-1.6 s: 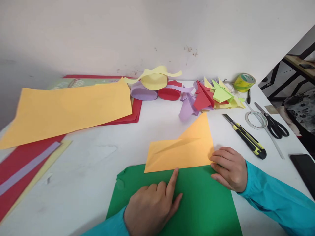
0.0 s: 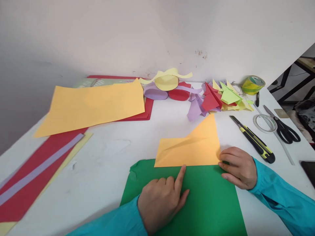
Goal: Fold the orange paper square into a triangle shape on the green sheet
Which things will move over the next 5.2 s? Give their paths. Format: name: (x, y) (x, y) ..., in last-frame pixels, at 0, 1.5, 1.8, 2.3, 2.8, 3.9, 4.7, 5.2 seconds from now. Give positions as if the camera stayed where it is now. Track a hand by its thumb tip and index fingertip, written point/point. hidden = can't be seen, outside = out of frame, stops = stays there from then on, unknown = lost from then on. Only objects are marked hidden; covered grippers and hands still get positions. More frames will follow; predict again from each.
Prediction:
left hand: (184, 187)/(184, 168) (189, 189)/(189, 166) (188, 188)/(184, 167) (186, 187)/(173, 166) (184, 188)/(165, 166) (199, 197)/(196, 170) (197, 194)/(198, 167) (197, 193)/(198, 167)
right hand: (223, 176)/(218, 167) (200, 184)/(194, 166) (201, 183)/(194, 166) (202, 182)/(195, 167) (203, 181)/(195, 167) (199, 181)/(193, 165) (221, 168)/(220, 170) (224, 166)/(225, 170)

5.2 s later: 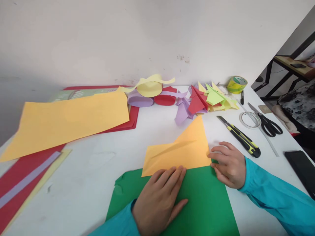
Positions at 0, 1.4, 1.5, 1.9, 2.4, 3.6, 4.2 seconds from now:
left hand: (188, 198)/(188, 171) (187, 198)/(190, 169) (188, 199)/(190, 170) (191, 200)/(190, 174) (188, 199)/(187, 174) (183, 189)/(172, 166) (176, 182)/(156, 167)
right hand: (213, 167)/(215, 170) (199, 177)/(193, 163) (196, 178)/(190, 163) (193, 173)/(186, 165) (193, 178)/(187, 166) (194, 177)/(187, 166) (195, 175)/(187, 167)

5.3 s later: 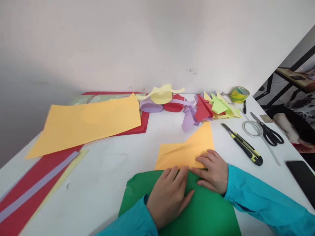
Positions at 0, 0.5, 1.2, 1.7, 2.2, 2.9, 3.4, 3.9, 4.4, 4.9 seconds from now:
left hand: (193, 188)/(190, 170) (196, 181)/(195, 168) (194, 181)/(196, 166) (210, 186)/(206, 168) (209, 185)/(208, 171) (210, 188)/(205, 170) (212, 185)/(206, 167) (209, 184)/(204, 167) (198, 183)/(190, 169) (186, 178)/(178, 170)
right hand: (195, 185)/(190, 169) (199, 176)/(195, 169) (219, 170)/(219, 173) (219, 171)/(216, 171) (217, 170)/(208, 162) (214, 169)/(209, 167) (216, 167)/(210, 165) (211, 170)/(207, 167) (212, 169)/(209, 167) (212, 169)/(209, 168)

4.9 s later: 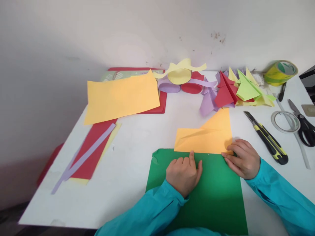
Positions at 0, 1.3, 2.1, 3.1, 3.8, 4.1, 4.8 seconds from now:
left hand: (200, 161)/(193, 152) (193, 158)/(184, 151) (207, 168)/(207, 152) (205, 165)/(206, 151) (211, 170)/(211, 153) (213, 171)/(211, 153) (212, 169)/(208, 153)
right hand: (226, 157)/(223, 156) (226, 157)/(223, 155) (214, 162)/(211, 153) (238, 154)/(235, 157) (219, 162)/(216, 153) (216, 162)/(214, 153) (215, 159)/(213, 151)

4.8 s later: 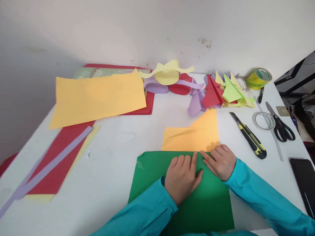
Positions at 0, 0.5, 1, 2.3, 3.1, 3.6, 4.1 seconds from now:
left hand: (201, 169)/(197, 153) (198, 167)/(191, 154) (197, 166)/(198, 152) (195, 165)/(188, 154) (188, 162)/(179, 153) (181, 161)/(172, 153) (178, 159)/(168, 153)

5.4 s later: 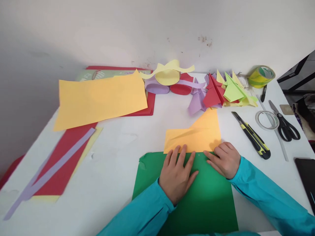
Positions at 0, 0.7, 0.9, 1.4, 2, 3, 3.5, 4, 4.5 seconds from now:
black and yellow utility knife: (254, 137) (254, 137) (254, 137) (249, 131) (239, 132) (238, 146) (238, 151) stops
left hand: (196, 169)/(195, 152) (189, 161)/(184, 152) (189, 160)/(183, 150) (185, 157)/(178, 149) (205, 136)/(207, 127) (203, 136)/(206, 126) (207, 140)/(209, 129) (210, 143)/(209, 127) unknown
right hand: (206, 160)/(204, 152) (219, 153)/(222, 157) (224, 152)/(228, 158) (240, 139)/(239, 140) (244, 138)/(244, 130) (244, 150)/(237, 141) (243, 155)/(236, 145) stops

